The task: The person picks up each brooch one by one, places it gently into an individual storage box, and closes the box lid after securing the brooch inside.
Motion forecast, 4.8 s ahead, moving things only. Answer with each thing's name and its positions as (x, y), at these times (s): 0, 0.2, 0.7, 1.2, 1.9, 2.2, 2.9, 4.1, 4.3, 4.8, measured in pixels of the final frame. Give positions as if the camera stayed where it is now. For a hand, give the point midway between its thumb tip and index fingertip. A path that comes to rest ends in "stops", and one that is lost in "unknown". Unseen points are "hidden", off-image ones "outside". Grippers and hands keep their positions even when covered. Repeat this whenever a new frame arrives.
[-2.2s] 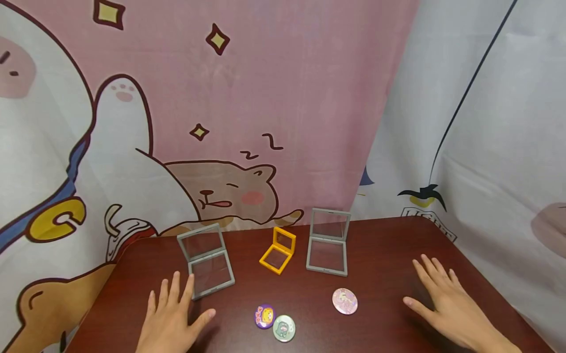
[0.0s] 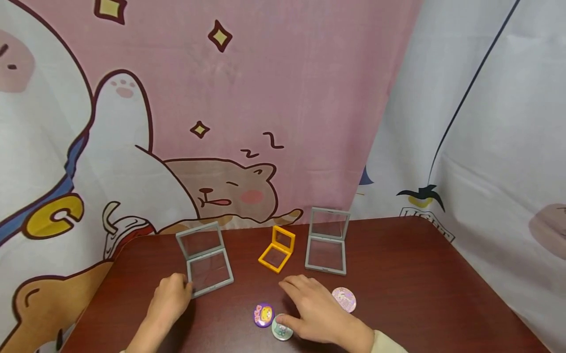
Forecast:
purple cartoon brooch: (263, 315) (263, 315) (263, 315) (262, 315) (260, 315) (258, 310) (255, 291) (227, 295) (226, 300) (222, 310)
gray hinged display box: (205, 259) (205, 259) (206, 259) (205, 264) (207, 273) (209, 278) (213, 285) (218, 300) stops
left hand: (194, 289) (196, 290) (196, 293) (194, 298) (195, 309) (196, 315) (201, 323) (208, 337) stops
right hand: (284, 302) (275, 305) (267, 316) (266, 321) (267, 322) (266, 316) (257, 293) (230, 296) (228, 303) (226, 313)

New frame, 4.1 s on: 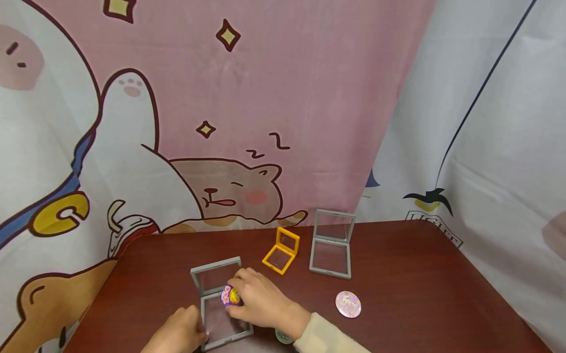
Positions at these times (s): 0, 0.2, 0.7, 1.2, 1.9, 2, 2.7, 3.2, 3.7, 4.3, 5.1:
purple cartoon brooch: (231, 296) (230, 302) (226, 311) stops
gray hinged display box: (222, 301) (222, 302) (222, 301) (222, 301) (222, 302) (222, 302) (222, 305) (223, 310) (223, 315) stops
right hand: (233, 298) (232, 304) (229, 315) (227, 315) (243, 261) (242, 261) (243, 268) (244, 277) (245, 287) (246, 303) (250, 328)

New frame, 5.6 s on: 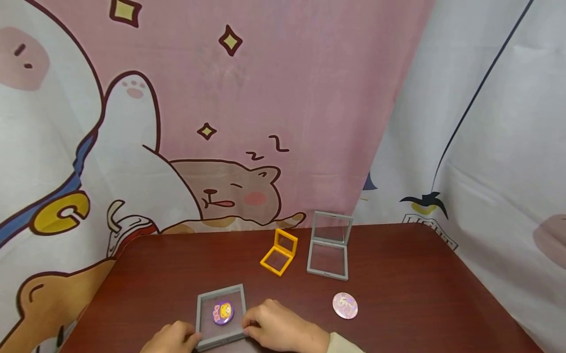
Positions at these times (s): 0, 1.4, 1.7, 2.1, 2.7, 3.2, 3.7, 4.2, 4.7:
green round brooch: (283, 331) (283, 331) (283, 331) (283, 331) (285, 330) (286, 333) (287, 334) (288, 325) (294, 310)
right hand: (248, 334) (256, 321) (267, 311) (279, 323) (287, 339) (290, 340) (290, 344) (290, 334) (296, 318)

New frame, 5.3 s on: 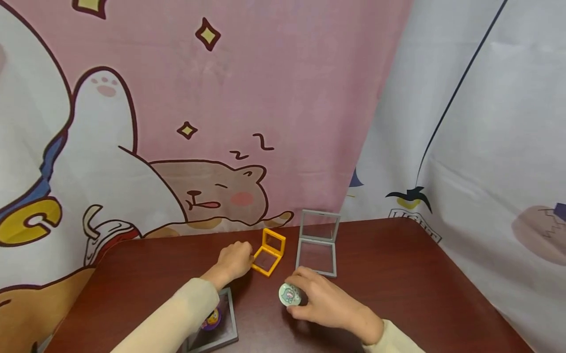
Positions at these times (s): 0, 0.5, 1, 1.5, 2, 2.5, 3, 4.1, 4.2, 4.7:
green round brooch: (290, 294) (295, 287) (299, 279) (298, 275) (292, 276) (282, 285) (276, 297) (274, 304) stops
small orange hinged box: (269, 252) (269, 254) (268, 265) (270, 277) (274, 287) (273, 292) stops
left hand: (258, 262) (257, 264) (255, 277) (261, 291) (262, 304) (261, 309) (260, 315) stops
right hand: (293, 300) (297, 291) (301, 282) (300, 279) (293, 280) (285, 288) (279, 301) (279, 307) (280, 303) (287, 270)

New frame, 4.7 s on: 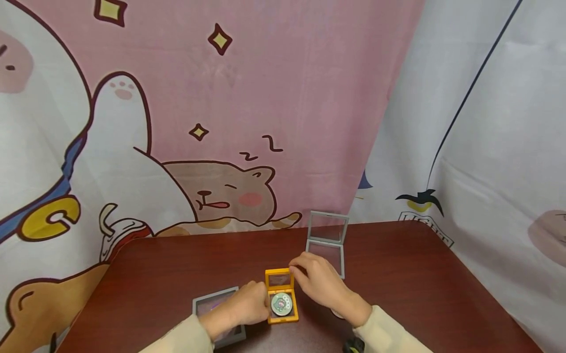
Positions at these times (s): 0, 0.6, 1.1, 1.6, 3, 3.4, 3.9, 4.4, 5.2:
right hand: (295, 271) (296, 275) (297, 288) (297, 299) (299, 315) stops

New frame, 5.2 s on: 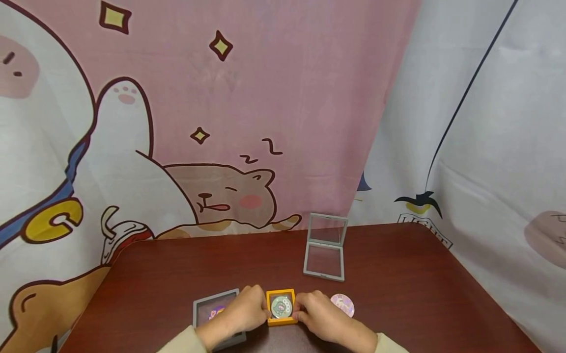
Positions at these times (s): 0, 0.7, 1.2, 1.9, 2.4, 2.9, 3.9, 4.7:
pink round brooch: (343, 305) (343, 305) (343, 305) (341, 306) (341, 306) (347, 303) (362, 288) (373, 277)
left hand: (271, 319) (271, 318) (271, 320) (269, 311) (295, 282) (311, 256) (315, 268) (317, 281)
right hand: (299, 319) (319, 304) (339, 306) (342, 309) (345, 308) (350, 304) (366, 290) (376, 277)

